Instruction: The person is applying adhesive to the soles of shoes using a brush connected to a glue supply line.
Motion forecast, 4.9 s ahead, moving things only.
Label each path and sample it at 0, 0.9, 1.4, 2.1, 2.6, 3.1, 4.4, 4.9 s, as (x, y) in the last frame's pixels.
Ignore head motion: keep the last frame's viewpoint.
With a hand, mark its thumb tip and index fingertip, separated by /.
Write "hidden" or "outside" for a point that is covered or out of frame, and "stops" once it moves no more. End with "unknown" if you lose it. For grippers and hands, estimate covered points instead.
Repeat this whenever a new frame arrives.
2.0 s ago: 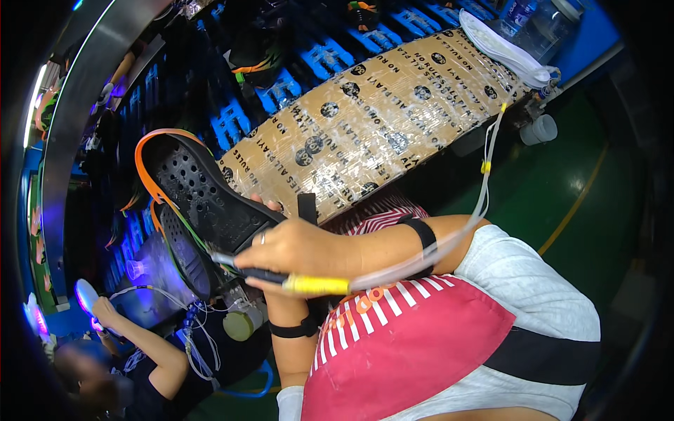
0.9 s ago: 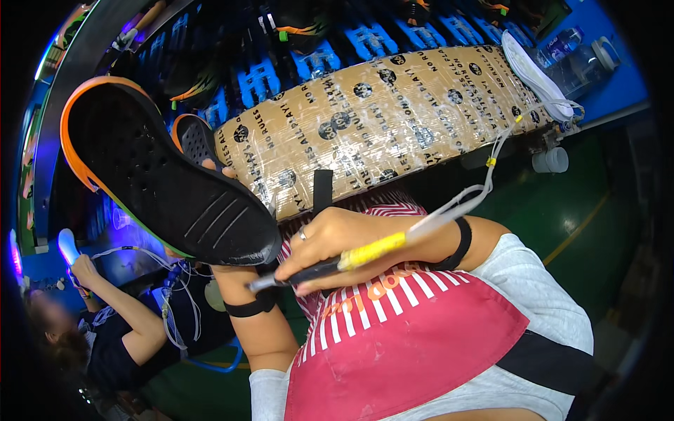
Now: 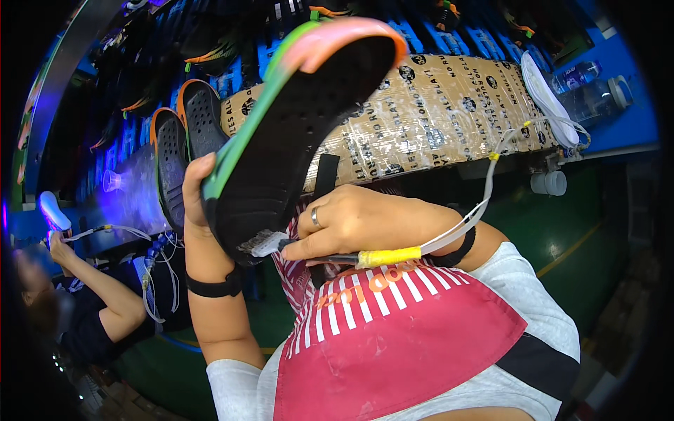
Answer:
glue brush with black and yellow handle: (329, 257) (355, 247) (366, 167) (387, 137) (386, 139) (387, 135) (416, 122) (416, 113)
black shoe sole with orange and green trim: (284, 137) (301, 193) (300, 183) (266, 150) (260, 152) (248, 156) hidden hidden
left hand: (196, 157)/(253, 139) (268, 203)/(281, 165) (252, 171)/(292, 173) (236, 182)/(287, 152) (238, 187)/(284, 156) (218, 208)/(269, 168) unknown
right hand: (322, 253)/(298, 254) (353, 244)/(328, 247) (341, 185)/(332, 168) (365, 145)/(360, 122) (366, 146)/(362, 129) (367, 139)/(363, 121) (399, 122)/(394, 108) (398, 111)/(393, 97)

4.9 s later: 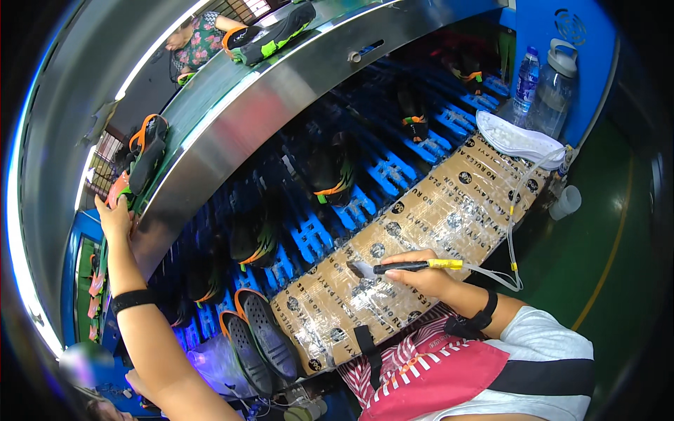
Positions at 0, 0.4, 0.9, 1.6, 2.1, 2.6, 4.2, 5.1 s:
glue brush with black and yellow handle: (402, 266) (391, 263) (408, 273) (397, 254) (392, 241) (391, 233) (387, 246) (371, 263)
black shoe sole with salmon-orange and green trim: (119, 192) (111, 197) (100, 229) hidden hidden hidden (102, 215) (102, 215)
left hand: (121, 192)/(105, 194) (116, 198)/(107, 202) (110, 247)/(100, 248) (75, 158)/(89, 156) (105, 117)/(112, 132) (112, 122)/(122, 133) unknown
right hand: (388, 275)/(382, 263) (377, 271)/(372, 260) (394, 280)/(387, 267) (381, 264)/(374, 251) (378, 252)/(371, 238) (379, 243)/(373, 231) (378, 255)/(371, 241) (363, 270)/(358, 255)

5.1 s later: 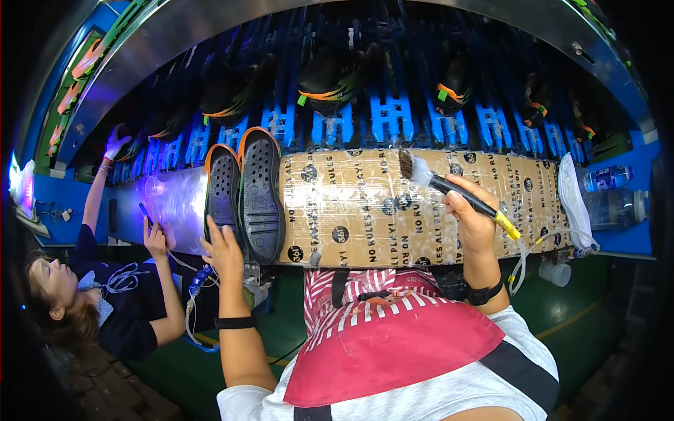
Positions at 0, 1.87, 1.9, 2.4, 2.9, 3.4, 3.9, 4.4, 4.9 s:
glue brush with black and yellow handle: (458, 194) (445, 191) (446, 190) (445, 191) (452, 201) (445, 207) (449, 228) (422, 251) (361, 239)
black shoe sole with orange and green trim: (261, 196) (261, 196) (261, 196) (258, 192) (265, 176) (282, 193) (323, 221) (330, 222) (335, 233)
left hand: (226, 226)/(205, 217) (224, 267)/(230, 251) (231, 267)/(236, 254) (236, 249)/(252, 237) (243, 212)/(274, 181) (245, 241)/(287, 205) (284, 242)/(332, 224) (294, 251)/(340, 217) (299, 262)/(357, 239)
right hand: (449, 195)/(448, 177) (444, 187)/(433, 173) (442, 186)/(429, 172) (446, 187)/(432, 175) (447, 195)/(437, 182) (440, 209)/(431, 191) (441, 229)/(432, 212) (395, 252)/(391, 234) (346, 233)/(350, 215)

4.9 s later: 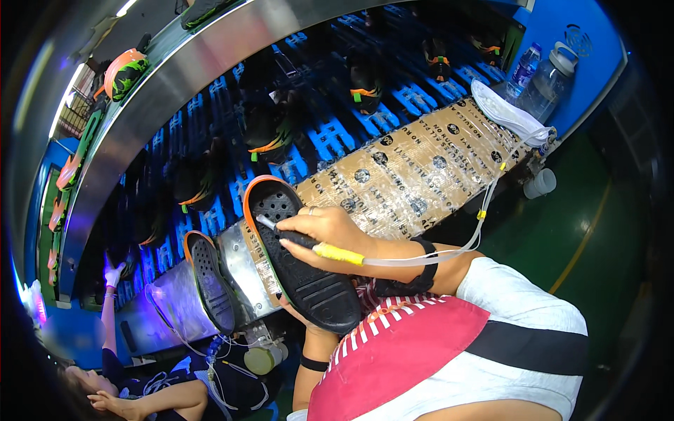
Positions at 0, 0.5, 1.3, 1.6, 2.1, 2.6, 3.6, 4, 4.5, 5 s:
glue brush with black and yellow handle: (302, 240) (322, 232) (335, 296) (336, 265) (352, 220) (367, 196) (389, 176) (406, 174) (416, 182) (403, 190)
black shoe sole with orange and green trim: (300, 258) (298, 256) (273, 258) (238, 274) (242, 276) (242, 276) (242, 276) (242, 276) (242, 276) (238, 282)
black shoe sole with salmon-orange and green trim: (126, 74) (126, 74) (126, 74) (126, 74) (126, 74) (126, 74) (105, 77) (231, 258) (305, 251) (305, 253)
left hand: (280, 293)/(320, 255) (278, 290)/(311, 252) (255, 293)/(271, 261) (233, 304)/(241, 277) (221, 345)/(201, 323) (83, 183)/(61, 183) (95, 112)/(86, 92) (259, 357)/(223, 334) (331, 317)/(311, 297) (273, 310)/(248, 321)
right hand: (288, 240)/(283, 224) (299, 239)/(293, 221) (325, 308)/(312, 296) (323, 280)/(310, 265) (334, 230)/(328, 217) (352, 203)/(345, 192) (371, 179)/(365, 169) (388, 174)/(379, 164) (405, 180)/(396, 170) (393, 190)/(384, 179)

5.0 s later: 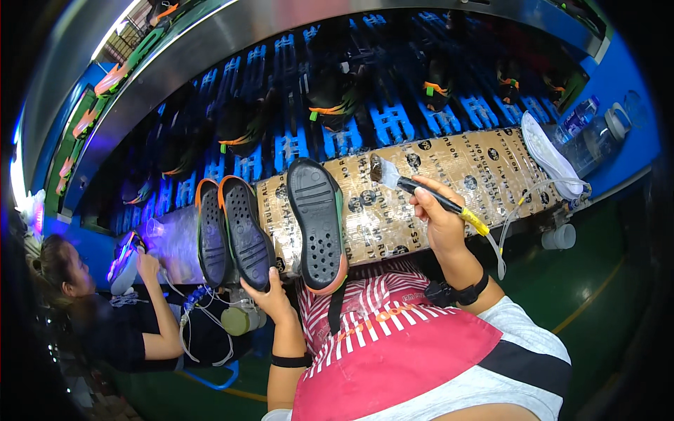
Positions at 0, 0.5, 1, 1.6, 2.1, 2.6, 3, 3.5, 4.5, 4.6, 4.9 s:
glue brush with black and yellow handle: (430, 195) (441, 189) (454, 193) (434, 200) (437, 209) (356, 244) (326, 297) (324, 288) (326, 320) (331, 308) (328, 323)
black shoe sole with orange and green trim: (246, 234) (157, 177) outside outside outside outside outside hidden hidden hidden hidden
black shoe sole with salmon-orange and green trim: (318, 225) (318, 225) (318, 225) (311, 223) (302, 224) (312, 236) (296, 232) (282, 239) (231, 241) (226, 244) (219, 239)
left hand: (271, 270)/(244, 274) (115, 297)/(101, 262) (223, 154)/(200, 130) (289, 263)/(304, 248) (288, 256)/(326, 231) (299, 263)/(331, 243) (292, 279)/(322, 251) (280, 273)/(318, 254) (234, 268)/(264, 231) (229, 271)/(257, 233) (222, 272)/(258, 234)
right hand: (420, 191)/(415, 178) (430, 184)/(426, 172) (442, 190)/(438, 177) (419, 201)/(413, 184) (419, 213)/(412, 193) (335, 240)/(331, 219) (309, 289)/(298, 275) (314, 286)/(304, 270) (304, 334)/(290, 319) (306, 318)/(293, 303) (308, 336)/(293, 325)

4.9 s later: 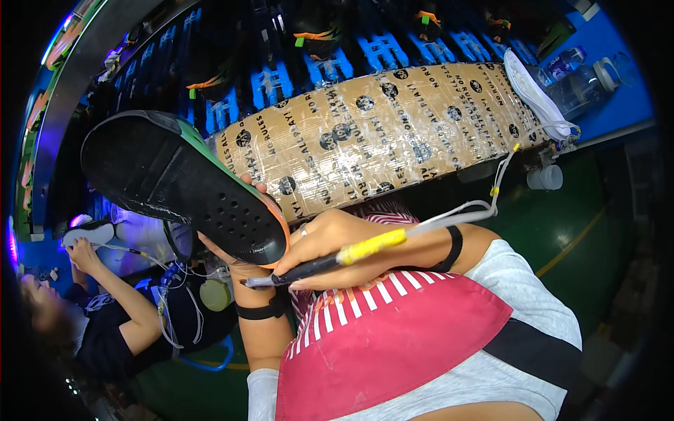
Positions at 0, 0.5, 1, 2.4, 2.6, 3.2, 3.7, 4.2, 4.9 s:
glue brush with black and yellow handle: (318, 264) (318, 262) (332, 261) (346, 248) (342, 214) (361, 166) (287, 164) (278, 176) (281, 214)
black shoe sole with salmon-orange and green trim: (187, 187) (181, 174) (251, 156) (297, 176) (260, 160) (273, 209) (274, 206) (268, 208) (236, 181)
left hand: (196, 227)/(230, 178) (188, 236)/(236, 181) (214, 214)/(253, 186) (254, 180)/(276, 179) (233, 181)/(257, 170) (240, 222)/(267, 193) (248, 210)/(273, 180) (243, 214)/(267, 183) (228, 214)/(247, 182)
right hand: (297, 283)/(279, 272) (303, 279)/(283, 265) (315, 275)/(295, 273) (333, 273)/(312, 265) (327, 240)/(307, 222) (336, 179)/(324, 159) (265, 166)/(265, 145) (250, 184)/(246, 159) (253, 228)/(247, 210)

